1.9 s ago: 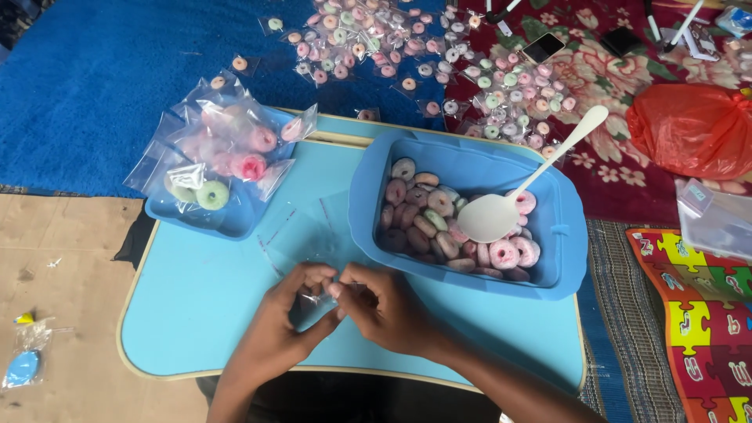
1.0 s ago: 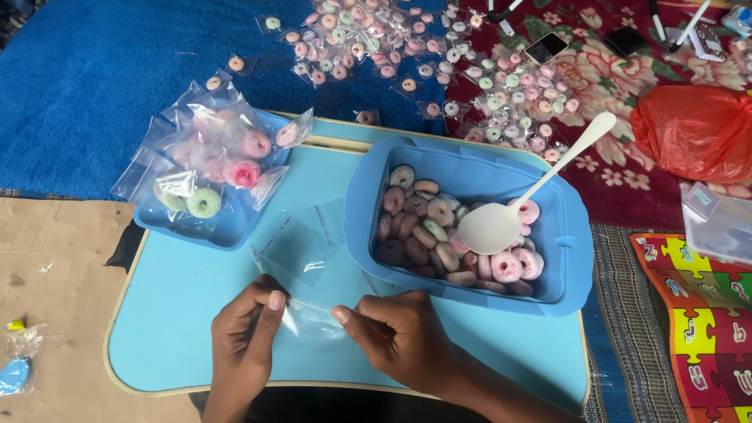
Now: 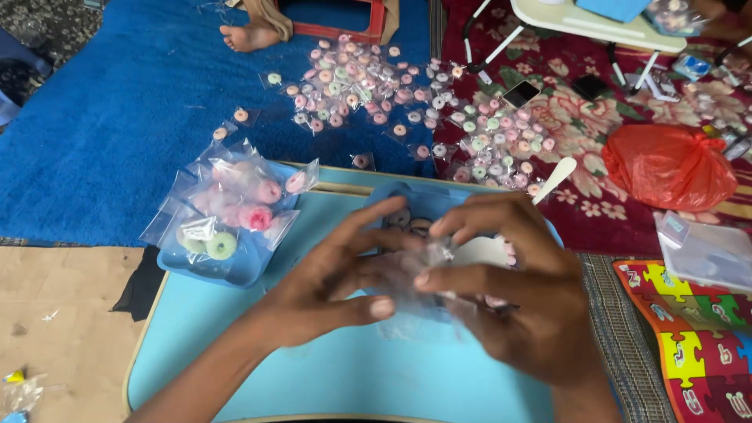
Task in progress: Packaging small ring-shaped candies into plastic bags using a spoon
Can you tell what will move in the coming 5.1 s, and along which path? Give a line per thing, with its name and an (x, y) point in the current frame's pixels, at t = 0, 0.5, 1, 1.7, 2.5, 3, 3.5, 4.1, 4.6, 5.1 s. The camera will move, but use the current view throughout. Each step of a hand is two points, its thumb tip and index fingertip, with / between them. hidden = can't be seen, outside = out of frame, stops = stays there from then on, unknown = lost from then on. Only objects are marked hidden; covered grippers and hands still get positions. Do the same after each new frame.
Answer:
white plastic spoon: (529, 209) (529, 209) (529, 209) (484, 194) (462, 185) (499, 166) (513, 157) (492, 171) (471, 170) (464, 176)
small clear plastic bag: (417, 288) (378, 218) (404, 254) (397, 254) (393, 254) (393, 256) (396, 260) (384, 268) (370, 266) (374, 264)
pale green ring candy: (432, 265) (432, 265) (432, 265) (432, 265) (425, 255) (436, 223) (425, 212) (406, 245) (391, 245) (385, 247)
left hand: (390, 306)/(402, 201) (359, 226)/(365, 250) (386, 254)/(395, 258) (378, 260)/(385, 257) (375, 256)/(384, 255) (377, 256)/(381, 262) (378, 252)/(378, 269) (377, 254)/(370, 276) (377, 253)/(390, 245) (384, 260)/(352, 188)
right hand: (442, 292)/(416, 282) (603, 201)/(601, 193) (535, 199)/(527, 177) (497, 183)/(485, 216) (466, 167)/(457, 200) (526, 139)/(505, 162) (559, 120)/(528, 149) (522, 141)/(492, 171) (493, 152)/(466, 176) (477, 163)/(451, 189)

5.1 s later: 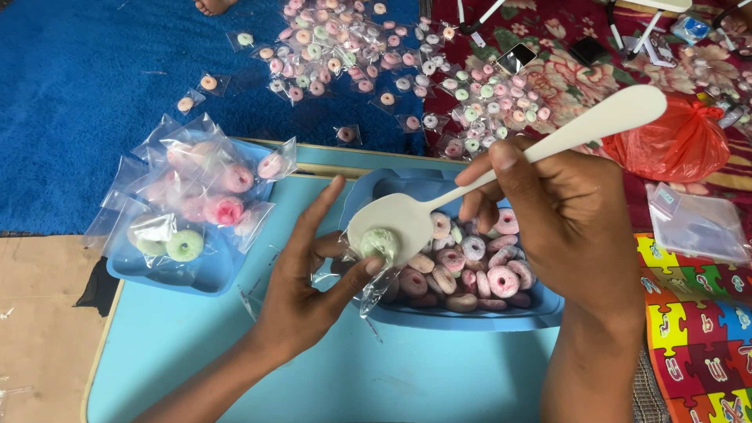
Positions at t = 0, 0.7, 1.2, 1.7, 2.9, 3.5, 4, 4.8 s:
white plastic spoon: (491, 176) (493, 189) (576, 172) (530, 175) (493, 216) stops
small clear plastic bag: (367, 268) (366, 279) (364, 266) (346, 246) (493, 159) (492, 161) (483, 183) (477, 182)
pale green ring candy: (378, 244) (371, 269) (369, 278) (349, 262) (495, 174) (487, 175) (476, 198) (466, 199)
left hand: (378, 263)/(337, 177) (383, 272)/(383, 261) (370, 260)/(333, 188) (345, 240)/(332, 233) (509, 109)/(502, 147) (482, 135)/(497, 139) (496, 148)/(497, 162) (499, 130)/(491, 168)
right hand: (499, 152)/(461, 181) (503, 171)/(467, 192) (569, 149)/(552, 179) (550, 145)/(551, 168) (512, 156)/(516, 138) (509, 139)/(528, 120) (500, 152)/(504, 134) (504, 142)/(506, 148)

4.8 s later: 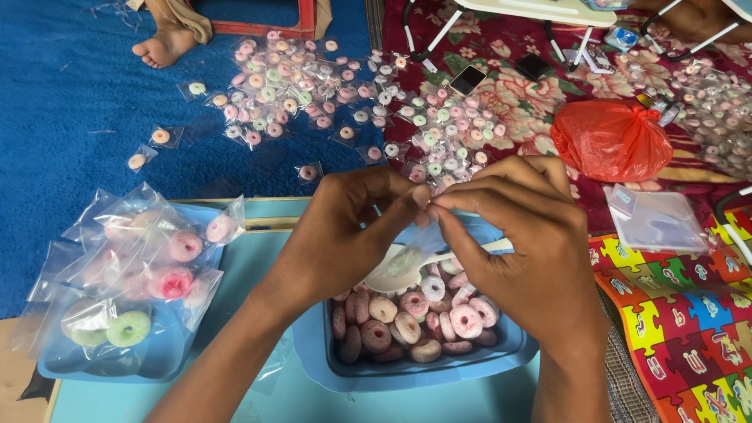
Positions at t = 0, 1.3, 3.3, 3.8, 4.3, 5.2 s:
small clear plastic bag: (414, 241) (419, 245) (422, 232) (419, 227) stops
pale green ring candy: (403, 261) (410, 264) (406, 246) (402, 240) stops
left hand: (427, 188)/(427, 223) (437, 203)/(438, 225) (418, 195)/(411, 212) (416, 193)/(411, 207) stops
right hand: (434, 199)/(436, 207) (436, 216)/(437, 211) (743, 161)/(707, 173) unknown

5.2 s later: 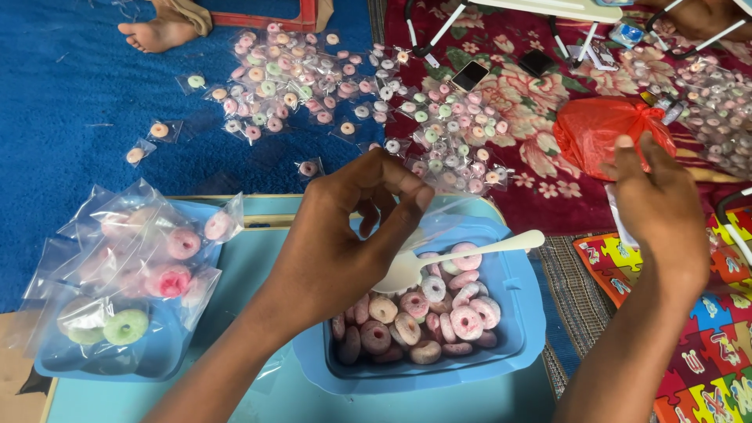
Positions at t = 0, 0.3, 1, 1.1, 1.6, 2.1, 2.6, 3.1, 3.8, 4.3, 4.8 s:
small clear plastic bag: (425, 228) (422, 227) (434, 217) (438, 215) (451, 207) (447, 213) (440, 219) (443, 227) (436, 232) (428, 276) (576, 236)
pale green ring candy: (410, 240) (408, 239) (431, 240) (437, 239) (453, 238) (442, 231) (441, 236) (443, 243) (436, 245) (425, 297) (561, 258)
left hand: (425, 195)/(418, 208) (422, 194)/(421, 202) (416, 180)/(414, 192) (415, 179)/(413, 192) (420, 186)/(423, 190) (416, 188)/(416, 196) (409, 188)/(420, 175) (414, 192)/(419, 203) (445, 229)/(448, 224) (447, 255)/(447, 255) (299, 151)/(322, 160)
right hand: (625, 138)/(647, 136) (580, 141)/(591, 133) (472, 216)/(466, 195) (471, 210)/(466, 199) (484, 202)/(477, 194) (481, 195)/(494, 202) (475, 195)/(474, 185) (490, 193)/(478, 200) (452, 230)/(453, 180) (456, 253)/(469, 280) (635, 215)/(620, 246)

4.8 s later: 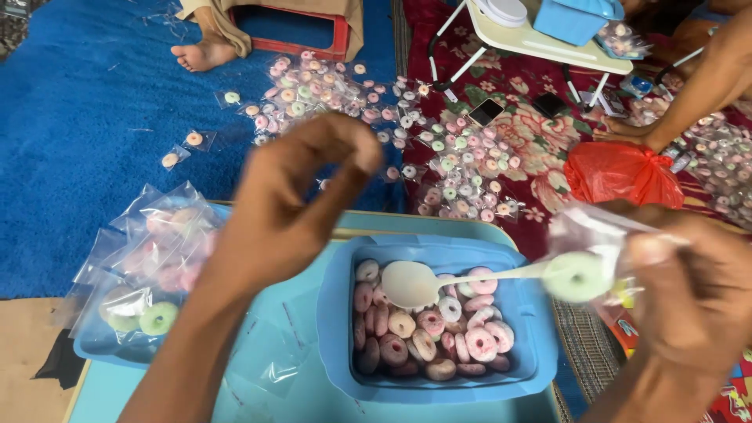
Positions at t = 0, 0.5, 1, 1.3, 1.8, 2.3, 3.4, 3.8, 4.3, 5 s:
small clear plastic bag: (591, 258) (459, 264) (475, 252) (488, 262) (514, 280) (496, 284) (205, 290) (144, 317) stops
pale green ring candy: (577, 277) (454, 279) (465, 273) (479, 279) (501, 296) (497, 303) hidden hidden hidden hidden
left hand: (362, 163)/(378, 172) (474, 257)/(478, 240) (470, 258)/(474, 237) (480, 265)/(479, 262) (498, 273)/(498, 271) (477, 278)/(486, 272) (226, 260)/(227, 280) (170, 307)/(170, 319) (190, 305)/(79, 280) (178, 310)/(98, 271)
right hand: (645, 242)/(631, 270) (491, 261)/(489, 270) (481, 248)/(483, 265) (499, 257)/(504, 268) outside/(664, 230) (502, 271)/(500, 277) (494, 271)/(486, 260) (499, 274)/(490, 251) (491, 291)/(488, 257) (481, 295)/(479, 258)

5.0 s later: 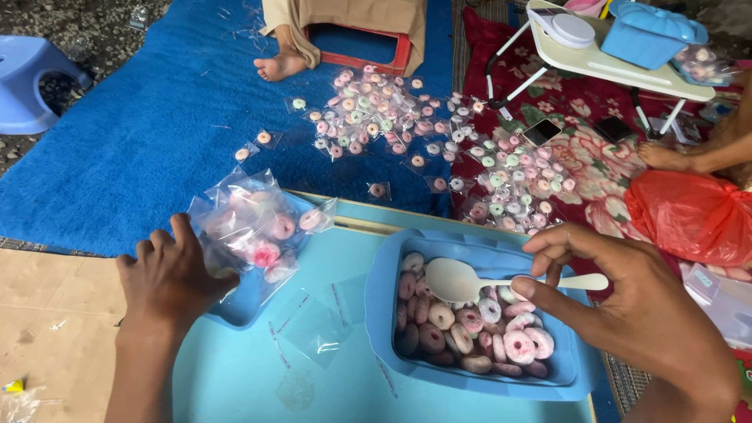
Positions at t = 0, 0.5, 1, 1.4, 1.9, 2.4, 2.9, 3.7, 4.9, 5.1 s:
white plastic spoon: (511, 283) (511, 283) (511, 283) (511, 283) (511, 283) (511, 283) (511, 242) (510, 233) (521, 280) (524, 279)
small clear plastic bag: (313, 330) (313, 330) (313, 330) (313, 330) (313, 330) hidden hidden (328, 319) (512, 177) (506, 163)
left hand: (242, 280)/(184, 237) (238, 283)/(187, 212) (236, 279)/(186, 209) (247, 281)/(177, 202) (250, 257)/(163, 170) (426, 275)/(421, 244) (402, 280)/(421, 261) (311, 328)/(313, 331) (503, 184)/(500, 174) (512, 175)/(516, 171)
right hand: (521, 290)/(522, 256) (523, 288)/(527, 253) (518, 290)/(521, 254) (524, 290)/(526, 251) (583, 266)/(584, 240) (573, 267)/(596, 249) (528, 226)/(526, 222) (537, 204)/(548, 224) (549, 261)/(594, 279) (560, 245)/(600, 244)

